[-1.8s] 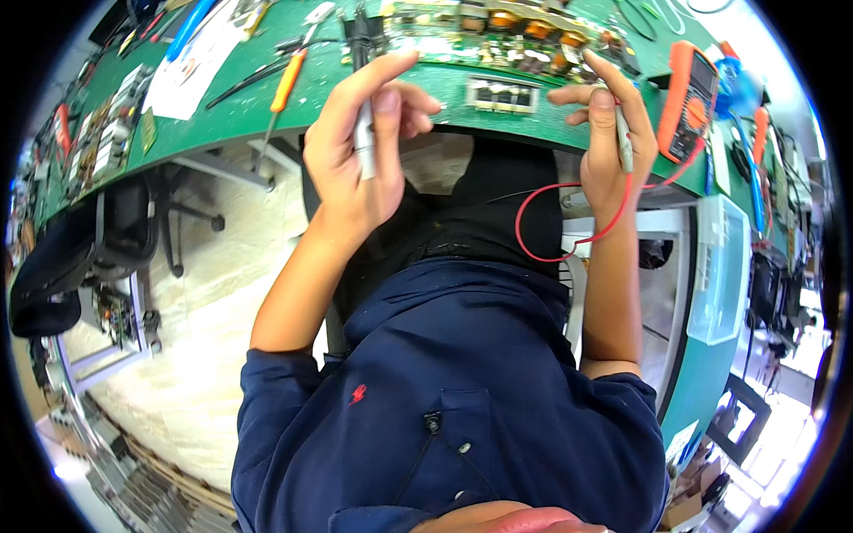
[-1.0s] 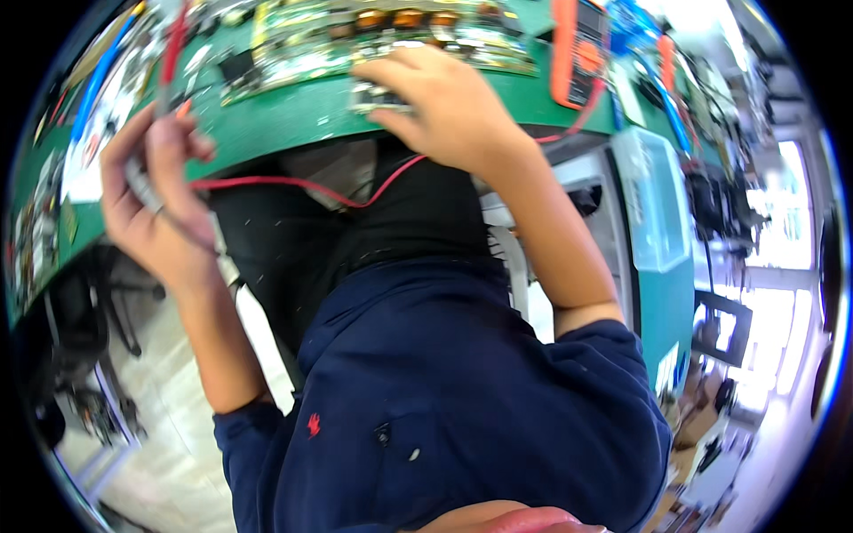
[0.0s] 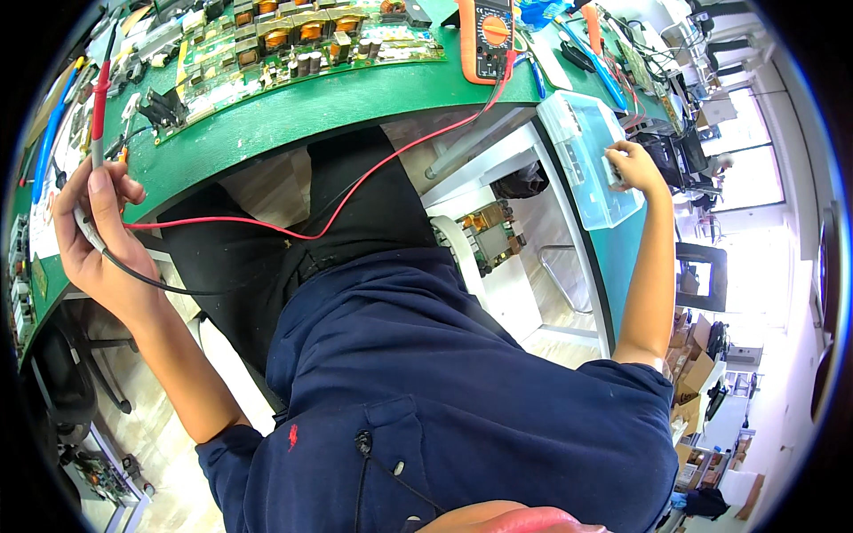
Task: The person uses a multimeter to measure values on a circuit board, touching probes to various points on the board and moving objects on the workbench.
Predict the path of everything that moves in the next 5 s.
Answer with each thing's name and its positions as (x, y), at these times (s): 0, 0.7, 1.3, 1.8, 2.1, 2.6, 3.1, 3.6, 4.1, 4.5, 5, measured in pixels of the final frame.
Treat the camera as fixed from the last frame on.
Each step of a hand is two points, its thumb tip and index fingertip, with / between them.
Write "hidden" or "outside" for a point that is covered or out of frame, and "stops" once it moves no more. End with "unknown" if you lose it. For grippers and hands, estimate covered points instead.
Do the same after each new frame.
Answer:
black multimeter probe: (76, 213) (75, 214) (65, 230) (58, 254) (71, 227) (61, 238) hidden hidden hidden hidden hidden
red multimeter probe: (97, 136) (94, 138) (74, 149) (61, 163) (87, 140) (64, 150) hidden hidden hidden hidden hidden
metal heatsink with transistors: (612, 169) (574, 163) (574, 163) hidden hidden hidden hidden hidden hidden hidden hidden
metal heatsink with transistors: hidden hidden hidden hidden hidden hidden hidden hidden (90, 114) hidden (250, 115)
left hand: (97, 172)/(96, 155) (94, 180)/(94, 162) (79, 191)/(78, 173) (66, 196)/(64, 184) (92, 183)/(80, 173) (69, 192)/(63, 179) unknown
right hand: (606, 152)/(607, 154) (602, 180)/(594, 154) (586, 159)/(588, 160) (586, 145)/(588, 157) (597, 150)/(601, 161) (597, 139)/(598, 154) (406, 69)/(399, 65) (142, 29)/(138, 20) (85, 127)/(81, 104) unknown

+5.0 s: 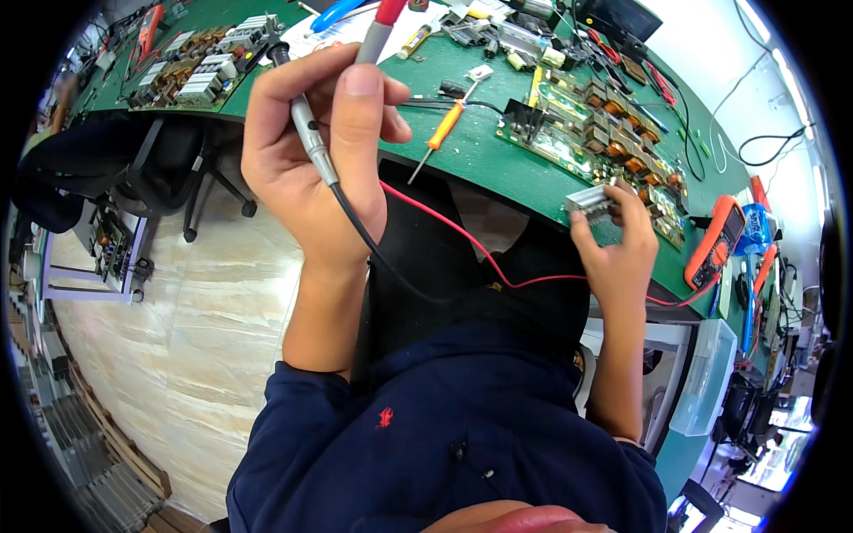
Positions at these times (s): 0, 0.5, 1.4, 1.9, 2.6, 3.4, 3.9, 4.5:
black multimeter probe: (300, 107) (412, 130) (525, 194) (530, 212) (526, 211) (533, 220) (537, 224) (540, 224)
red multimeter probe: (382, 23) (510, 96) (623, 215) (628, 216) (641, 230) (627, 225) stops
left hand: (362, 70)/(351, 49) (480, 126)/(471, 97) (548, 211)/(557, 171) (529, 228)/(542, 203) (529, 221)/(539, 205) (533, 230)/(545, 214) stops
right hand: (583, 213)/(612, 192) (570, 184)/(604, 182) (598, 216)/(616, 213) (602, 218)/(623, 211) (648, 222)/(625, 208) (625, 213)/(609, 210) stops

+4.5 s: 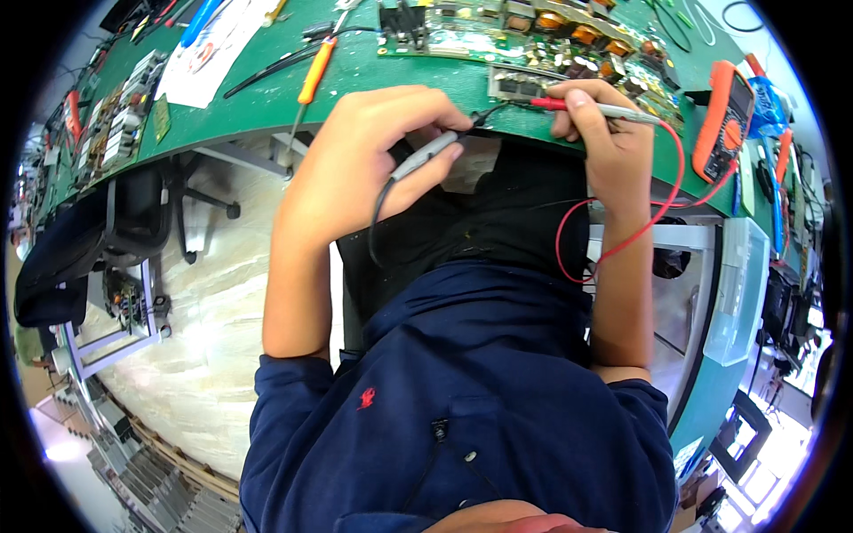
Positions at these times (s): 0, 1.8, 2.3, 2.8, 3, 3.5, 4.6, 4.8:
red multimeter probe: (584, 107) (592, 108) (588, 107) (588, 107) (588, 107) (639, 112) (623, 108) (616, 108)
left hand: (449, 148)/(455, 125) (447, 146)/(454, 124) (443, 142)/(447, 122) (441, 144)/(449, 122) (441, 144)/(449, 122) (449, 144)/(463, 119) (467, 149)/(482, 125) (467, 150)/(482, 124)

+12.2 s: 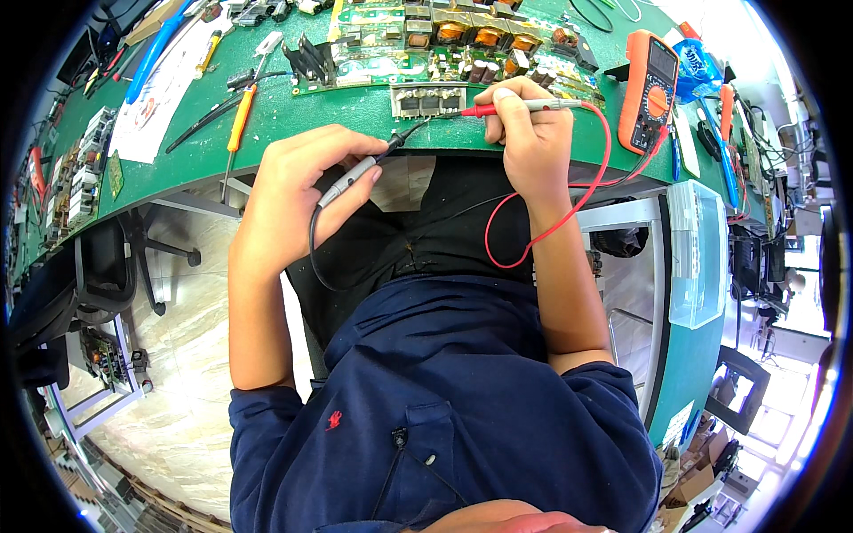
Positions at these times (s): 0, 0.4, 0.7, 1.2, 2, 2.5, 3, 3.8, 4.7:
black multimeter probe: hidden (364, 164) (389, 168) stops
red multimeter probe: (512, 107) (512, 106) (548, 100) (546, 99) (529, 103) (526, 104) (523, 103) (538, 107) hidden
right hand: (501, 91)/(479, 102) (506, 89)/(485, 102) (541, 84)/(513, 89) (536, 84)/(508, 88) (516, 86)/(494, 95) (516, 87)/(495, 99) (512, 89)/(492, 99) (529, 88)/(505, 99) unknown

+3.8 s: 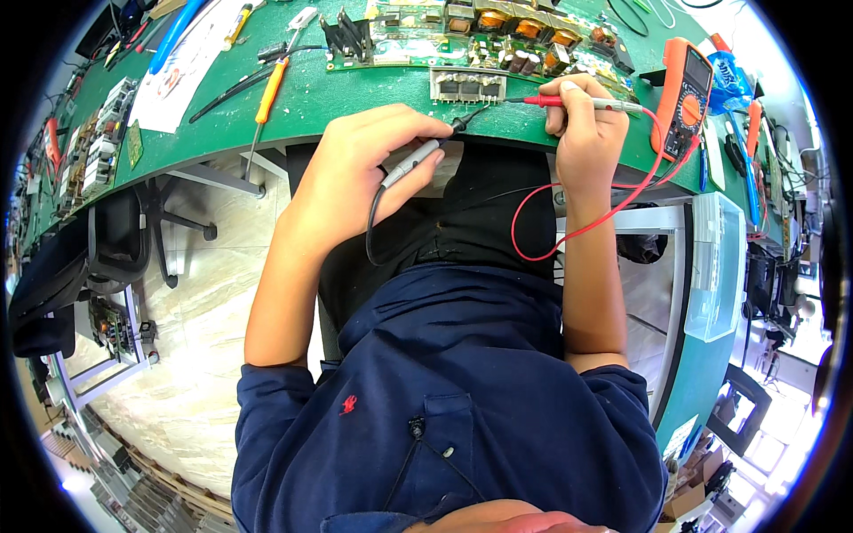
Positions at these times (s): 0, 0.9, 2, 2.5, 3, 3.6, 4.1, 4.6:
black multimeter probe: (428, 148) (426, 147) (426, 147) (426, 146) (426, 146) (425, 148) (422, 144) (355, 123)
red multimeter probe: (577, 103) hidden (572, 102) (573, 102) (573, 103) (573, 103) (579, 101) (408, 73)
left hand: (433, 153)/(445, 131) (432, 152)/(444, 130) (432, 155)/(440, 131) (432, 158)/(440, 131) (431, 155)/(439, 131) (431, 153)/(443, 131) (426, 149)/(442, 125) (411, 138)/(381, 60)

